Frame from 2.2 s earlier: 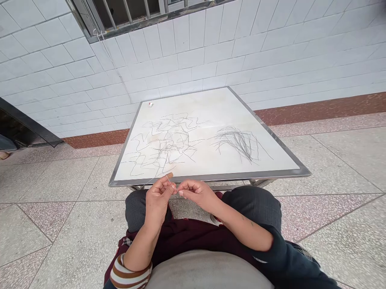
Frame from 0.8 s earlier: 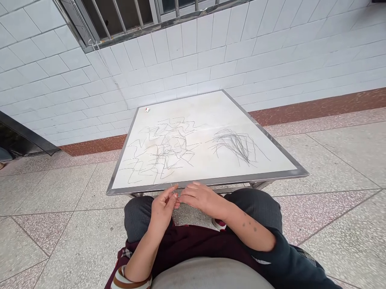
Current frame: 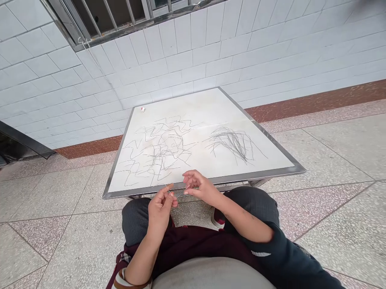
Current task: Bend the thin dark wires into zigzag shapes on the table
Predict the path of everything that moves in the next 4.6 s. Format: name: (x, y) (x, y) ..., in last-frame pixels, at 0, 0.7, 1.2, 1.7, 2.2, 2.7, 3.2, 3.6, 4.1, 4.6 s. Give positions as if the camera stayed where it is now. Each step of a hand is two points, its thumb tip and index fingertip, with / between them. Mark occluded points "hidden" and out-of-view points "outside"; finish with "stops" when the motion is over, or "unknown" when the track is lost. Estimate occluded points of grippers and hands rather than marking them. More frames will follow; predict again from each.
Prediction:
thin dark wire: (173, 193) (175, 194) (180, 194) (182, 183) (187, 167) (193, 167) (190, 166) hidden hidden hidden
left hand: (174, 193)/(173, 186) (180, 198)/(174, 183) (180, 200)/(176, 185) (177, 180)/(172, 176) (187, 197)/(188, 191) (191, 203)/(192, 198) (187, 200)/(187, 198) (190, 201)/(189, 199) stops
right hand: (184, 193)/(183, 179) (183, 191)/(181, 191) (188, 180)/(186, 184) (191, 174)/(191, 176) (189, 167)/(191, 168) (196, 167)/(195, 166) (196, 165)/(193, 165) (232, 141)/(229, 142) (228, 145)/(226, 146) (230, 144)/(229, 145)

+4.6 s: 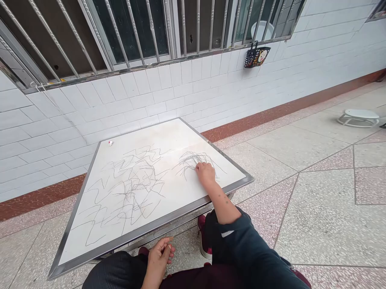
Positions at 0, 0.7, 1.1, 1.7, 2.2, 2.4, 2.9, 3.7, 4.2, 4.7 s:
thin dark wire: (197, 165) (190, 164) (154, 229) (157, 245) (153, 241) (150, 238) (144, 252) (144, 247) (148, 242) (146, 244)
left hand: (173, 244)/(173, 240) (174, 243)/(174, 240) (150, 234)/(149, 219) (145, 245)/(128, 228) (141, 240)/(142, 219) (139, 239)/(137, 223) (137, 241)/(132, 230) (133, 245)/(123, 233) (141, 242)/(139, 234) (141, 242)/(140, 230)
right hand: (197, 168)/(197, 169) (191, 164)/(190, 166) (155, 228)/(158, 232) (152, 237)/(153, 241) (155, 240)/(157, 245) (153, 241)/(155, 248) (149, 253)/(151, 258) (152, 250)/(151, 244) (153, 242)/(154, 241) (153, 244)/(153, 245)

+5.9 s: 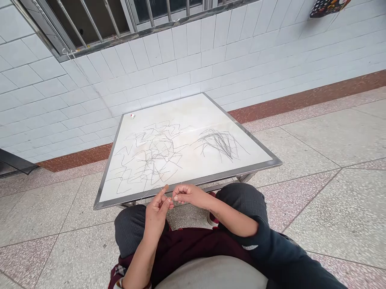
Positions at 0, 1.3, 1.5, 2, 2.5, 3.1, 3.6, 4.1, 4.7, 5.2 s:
thin dark wire: (171, 198) (173, 194) (173, 195) (174, 185) (178, 169) (177, 166) hidden hidden hidden hidden
thin dark wire: hidden hidden hidden hidden hidden hidden hidden hidden (213, 143) (200, 145)
left hand: (171, 198)/(167, 186) (172, 199)/(168, 186) (172, 199)/(167, 186) (170, 189)/(168, 182) (176, 181)/(170, 172) (182, 202)/(184, 200) (184, 202)/(185, 202) (185, 201)/(186, 200) (185, 202)/(186, 201) (191, 207)/(194, 205)
right hand: (174, 199)/(174, 199) (178, 186)/(176, 187) (178, 185)/(177, 188) (179, 181)/(180, 181) (181, 165)/(183, 165) (181, 165)/(182, 163) (213, 136)/(212, 137) (214, 145)/(213, 147) (214, 144)/(214, 144) (203, 149)/(202, 148)

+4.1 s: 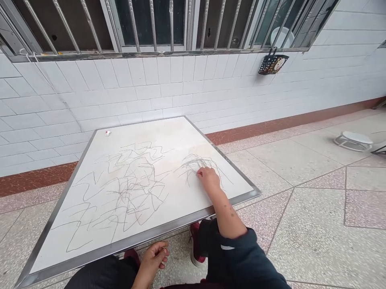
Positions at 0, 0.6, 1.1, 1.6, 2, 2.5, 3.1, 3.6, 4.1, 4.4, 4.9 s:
thin dark wire: hidden (199, 171) (188, 178) (161, 237) (150, 259) (144, 268) (147, 270) (145, 267) (145, 267) (144, 269) (151, 273)
left hand: (168, 248)/(168, 245) (168, 250)/(169, 247) (177, 263)/(180, 258) (158, 250)/(157, 230) (142, 248)/(144, 240) (133, 252)/(132, 244) (139, 254)/(137, 246) (140, 256)/(136, 246) (141, 260)/(139, 247) (141, 260)/(138, 246) (152, 268)/(149, 253)
right hand: (200, 173)/(198, 175) (200, 172)/(199, 172) (191, 183)/(189, 180) (165, 239)/(162, 236) (153, 263)/(150, 256) (150, 273)/(149, 272) (150, 276)/(149, 274) (148, 277)/(149, 268) (148, 274)/(150, 270) (150, 278)/(145, 274) (160, 282)/(153, 286)

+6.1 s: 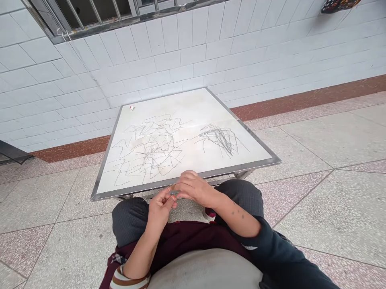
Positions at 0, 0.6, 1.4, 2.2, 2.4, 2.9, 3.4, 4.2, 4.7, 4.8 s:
thin dark wire: (174, 193) (172, 192) (176, 191) (179, 175) (181, 161) (179, 149) (181, 147) hidden hidden hidden
thin dark wire: hidden hidden hidden hidden hidden hidden hidden (210, 136) (195, 144) (192, 145)
left hand: (176, 196)/(174, 186) (174, 193)/(171, 181) (176, 199)/(174, 184) (178, 180)/(171, 170) (179, 193)/(179, 187) (176, 200)/(175, 197) (176, 199)/(174, 197) (177, 199)/(177, 196) stops
right hand: (178, 198)/(176, 190) (175, 190)/(175, 188) (184, 174)/(185, 177) (183, 170)/(183, 172) (183, 157)/(186, 158) (181, 148)/(183, 148) (182, 147)/(184, 149) (211, 137)/(208, 139) (195, 151)/(195, 153) (193, 151)/(194, 153)

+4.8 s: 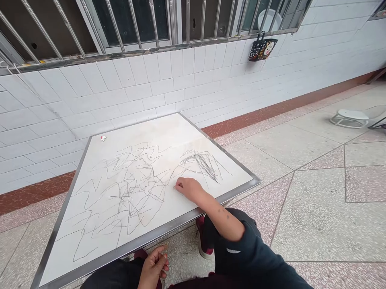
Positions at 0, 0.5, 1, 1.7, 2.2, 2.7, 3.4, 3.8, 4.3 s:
thin dark wire: (176, 178) (176, 174) (177, 172) (170, 229) (170, 271) (161, 276) (163, 272) (159, 274) (158, 268)
left hand: (168, 254)/(168, 248) (168, 254)/(167, 249) (168, 258)/(168, 251) (156, 239)/(156, 223) (148, 249)/(147, 238) (147, 255)/(144, 244) (149, 258)/(147, 248) (150, 257)/(147, 241) (153, 258)/(150, 241)
right hand: (178, 186)/(179, 187) (178, 177)/(175, 179) (181, 174)/(178, 176) (164, 221)/(165, 222) (160, 261)/(160, 259) (155, 270)/(157, 271) (157, 267)/(159, 263) (157, 273)/(159, 267) (158, 271)/(159, 269)

